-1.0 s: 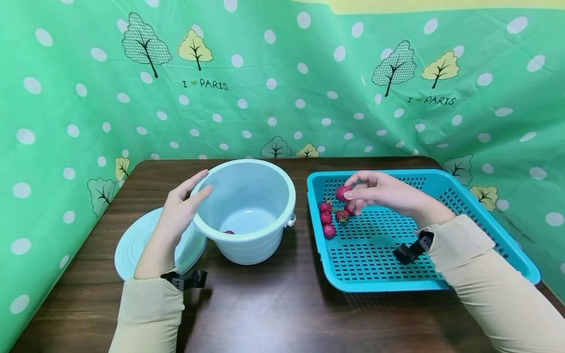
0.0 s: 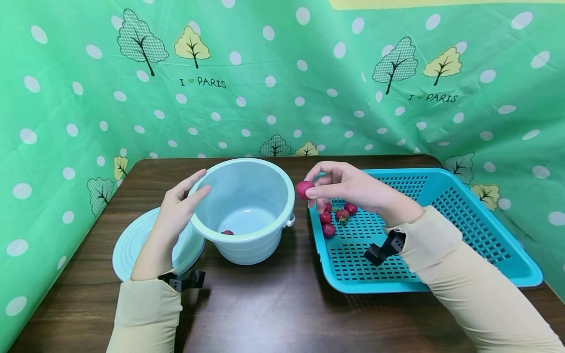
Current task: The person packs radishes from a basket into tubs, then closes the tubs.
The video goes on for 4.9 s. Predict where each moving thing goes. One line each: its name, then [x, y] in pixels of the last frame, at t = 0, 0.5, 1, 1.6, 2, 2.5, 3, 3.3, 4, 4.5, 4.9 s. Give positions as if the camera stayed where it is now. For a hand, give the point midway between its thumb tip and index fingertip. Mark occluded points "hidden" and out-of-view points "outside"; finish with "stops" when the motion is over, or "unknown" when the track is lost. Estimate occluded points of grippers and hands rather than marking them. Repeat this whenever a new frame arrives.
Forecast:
red radish: [305, 189] [287, 188] [271, 187] [264, 195] hidden hidden hidden hidden hidden hidden hidden
right hand: [315, 190] [297, 188] [280, 186] [275, 191] [278, 190] [294, 187] [317, 192] [325, 194] [334, 199] [335, 202] [336, 204]

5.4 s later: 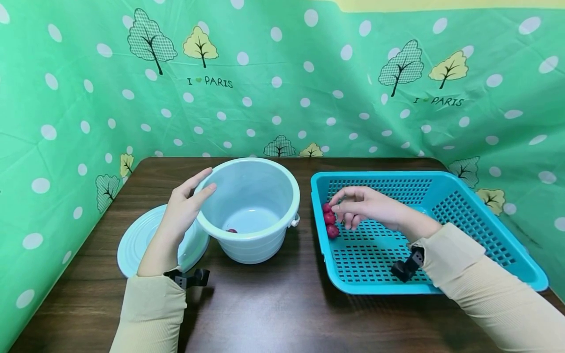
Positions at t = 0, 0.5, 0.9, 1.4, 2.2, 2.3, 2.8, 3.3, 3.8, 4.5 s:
right hand: [341, 208] [341, 211] [342, 212] [341, 213] [343, 214] [345, 214] [351, 219] stops

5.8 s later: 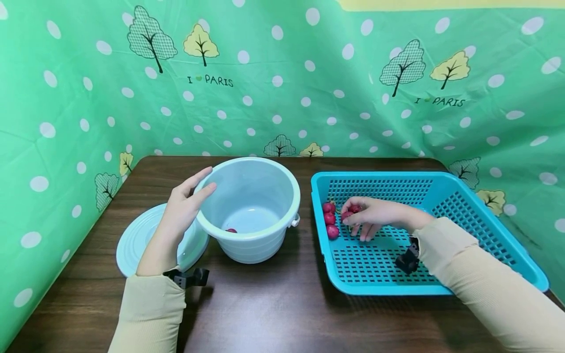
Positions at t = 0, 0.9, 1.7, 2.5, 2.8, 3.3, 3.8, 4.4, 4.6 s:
red radish: [347, 217] [340, 202] [313, 205] [298, 210] [291, 210] [287, 206] [280, 196] [273, 218] [270, 225]
right hand: [352, 220] [347, 201] [319, 207] [302, 212] [295, 212] [291, 208] [284, 197] [287, 192] [292, 192]

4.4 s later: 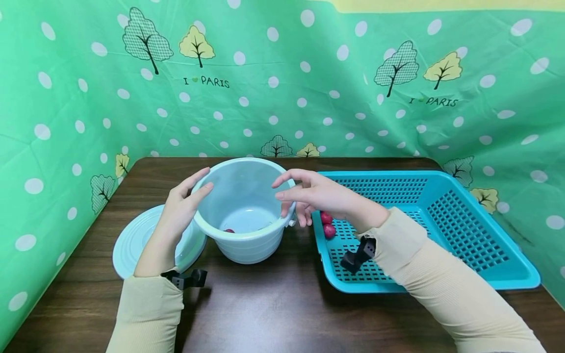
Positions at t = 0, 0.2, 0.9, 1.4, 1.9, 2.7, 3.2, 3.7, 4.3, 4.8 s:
right hand: [283, 191] [289, 191] [321, 194] [333, 199] [333, 201] [336, 202] [336, 210] [337, 220] [336, 230] [334, 231]

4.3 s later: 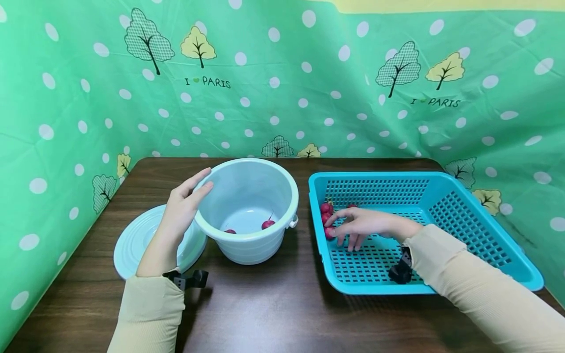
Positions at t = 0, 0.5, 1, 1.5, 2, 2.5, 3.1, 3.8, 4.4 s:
red radish: [330, 232] [331, 231] [333, 235] [334, 237] [333, 233] [336, 214] [339, 198] [335, 187] [332, 185]
right hand: [337, 231] [335, 232] [337, 236] [339, 240] [339, 237] [343, 218] [346, 199] [342, 185] [339, 182]

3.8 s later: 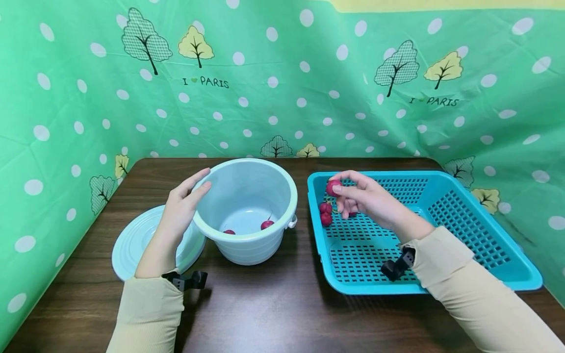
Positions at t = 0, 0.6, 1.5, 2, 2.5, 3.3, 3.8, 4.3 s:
red radish: [334, 187] [330, 184] [312, 193] [305, 195] [299, 197] [287, 197] [279, 191] [277, 192]
right hand: [341, 185] [337, 182] [318, 192] [311, 192] [304, 194] [291, 195] [284, 190] [281, 191]

